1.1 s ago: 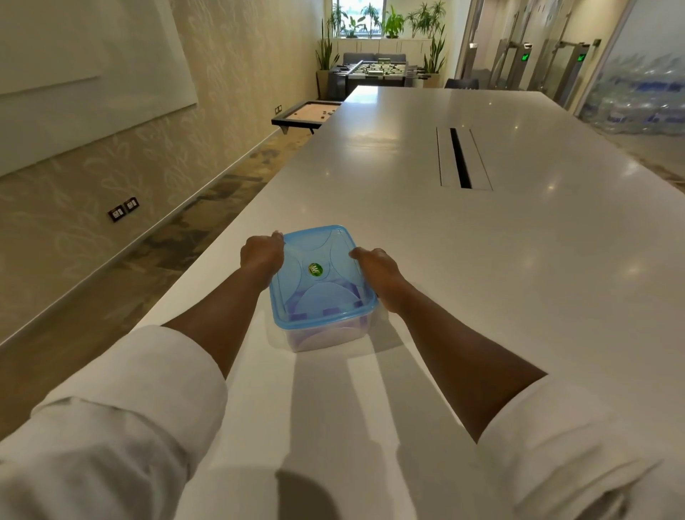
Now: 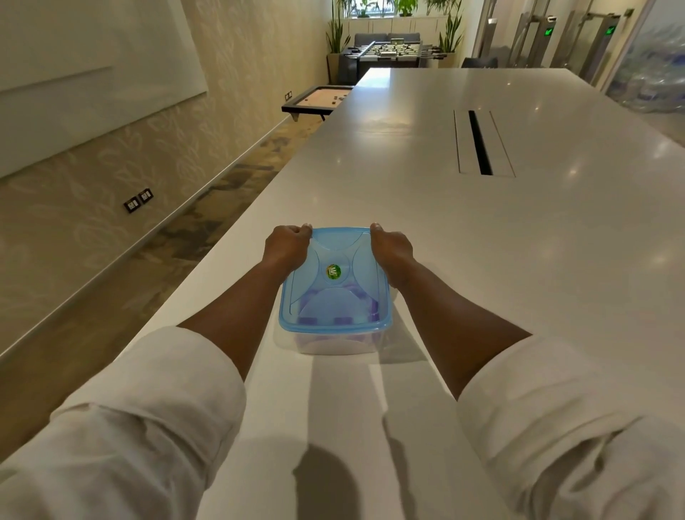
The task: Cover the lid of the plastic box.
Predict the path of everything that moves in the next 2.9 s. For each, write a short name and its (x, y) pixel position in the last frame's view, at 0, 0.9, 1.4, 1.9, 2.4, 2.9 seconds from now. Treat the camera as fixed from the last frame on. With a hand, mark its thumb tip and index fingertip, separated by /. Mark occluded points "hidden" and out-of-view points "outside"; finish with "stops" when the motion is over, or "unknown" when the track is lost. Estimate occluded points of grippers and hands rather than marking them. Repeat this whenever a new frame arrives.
left hand: (308, 223)/(311, 243) (307, 223)/(308, 243) (307, 222)/(309, 245) (311, 225)/(301, 235) (307, 241)/(303, 244) (315, 248)/(307, 242)
right hand: (374, 222)/(376, 243) (383, 250)/(391, 265) (380, 250)/(385, 269) (388, 254)/(394, 270) (389, 258)/(397, 269) (396, 263)/(401, 272)

